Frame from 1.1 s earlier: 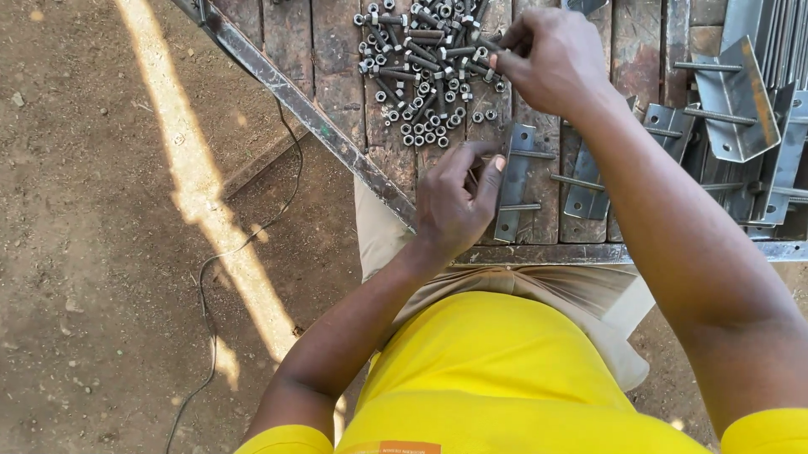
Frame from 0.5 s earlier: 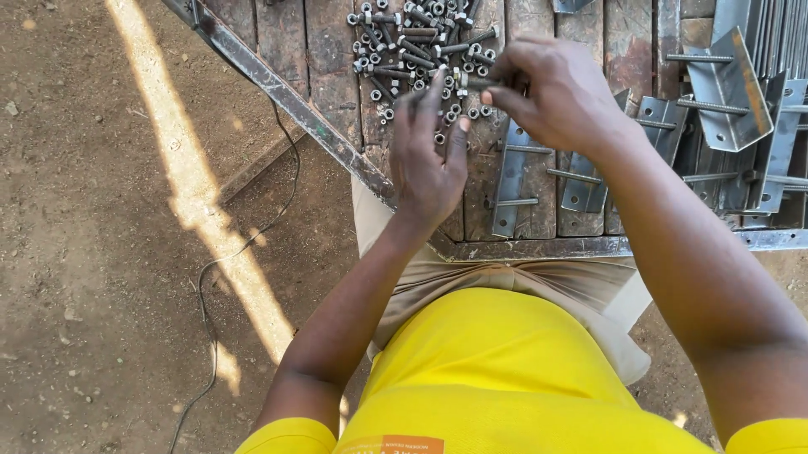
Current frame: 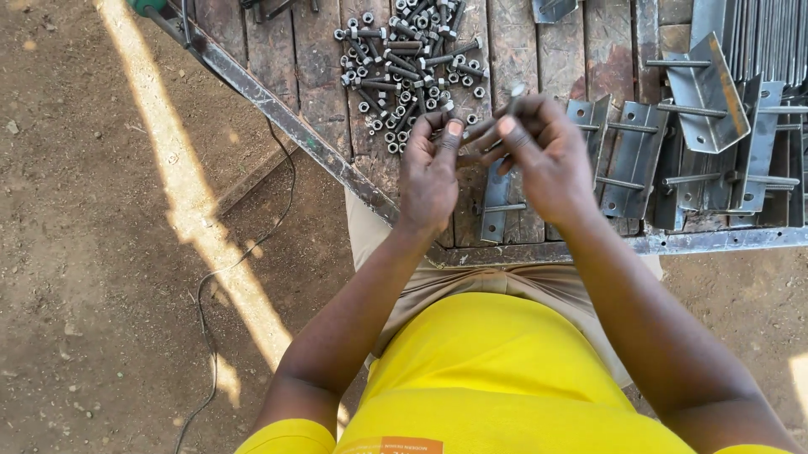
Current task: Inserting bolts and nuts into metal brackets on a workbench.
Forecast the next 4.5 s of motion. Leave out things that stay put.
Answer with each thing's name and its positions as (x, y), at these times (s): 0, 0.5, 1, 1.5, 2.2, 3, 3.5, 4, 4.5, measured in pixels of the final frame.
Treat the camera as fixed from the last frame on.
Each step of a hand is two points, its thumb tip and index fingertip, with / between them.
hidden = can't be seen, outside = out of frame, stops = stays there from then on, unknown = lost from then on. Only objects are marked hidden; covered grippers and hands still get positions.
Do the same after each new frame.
pair of hex bolts: (495, 119) (502, 137) (475, 187) (485, 172) (484, 193) (512, 165) (495, 179) (515, 157) (574, 144)
left hand: (457, 124)/(462, 119) (457, 129)/(488, 111) (397, 98)/(499, 53) (404, 106)/(522, 75) (419, 103)/(541, 82) (507, 140)/(527, 106) (425, 114)/(508, 98) (441, 125)/(506, 109) (464, 143)/(477, 149)
right hand: (508, 121)/(504, 116) (508, 155)/(507, 147) (493, 193)/(488, 193) (506, 184)/(493, 185) (508, 193)/(500, 197) (517, 167)/(518, 174) (509, 182)/(514, 177) (530, 172)/(536, 168) (576, 158)/(590, 155)

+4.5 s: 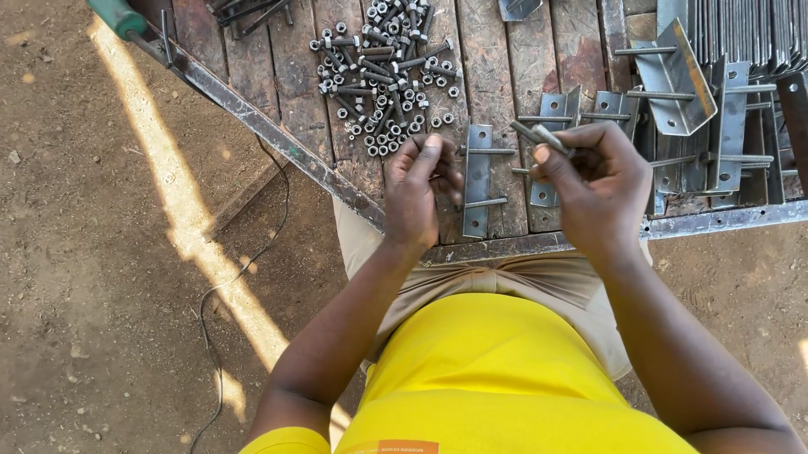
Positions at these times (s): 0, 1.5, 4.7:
steel angle bracket with two pins: (477, 180) (488, 173) outside
left hand: (437, 143)/(450, 147) (473, 149)/(482, 190) (478, 189)/(488, 174)
right hand: (542, 150)/(557, 146) (524, 132)/(541, 133) outside

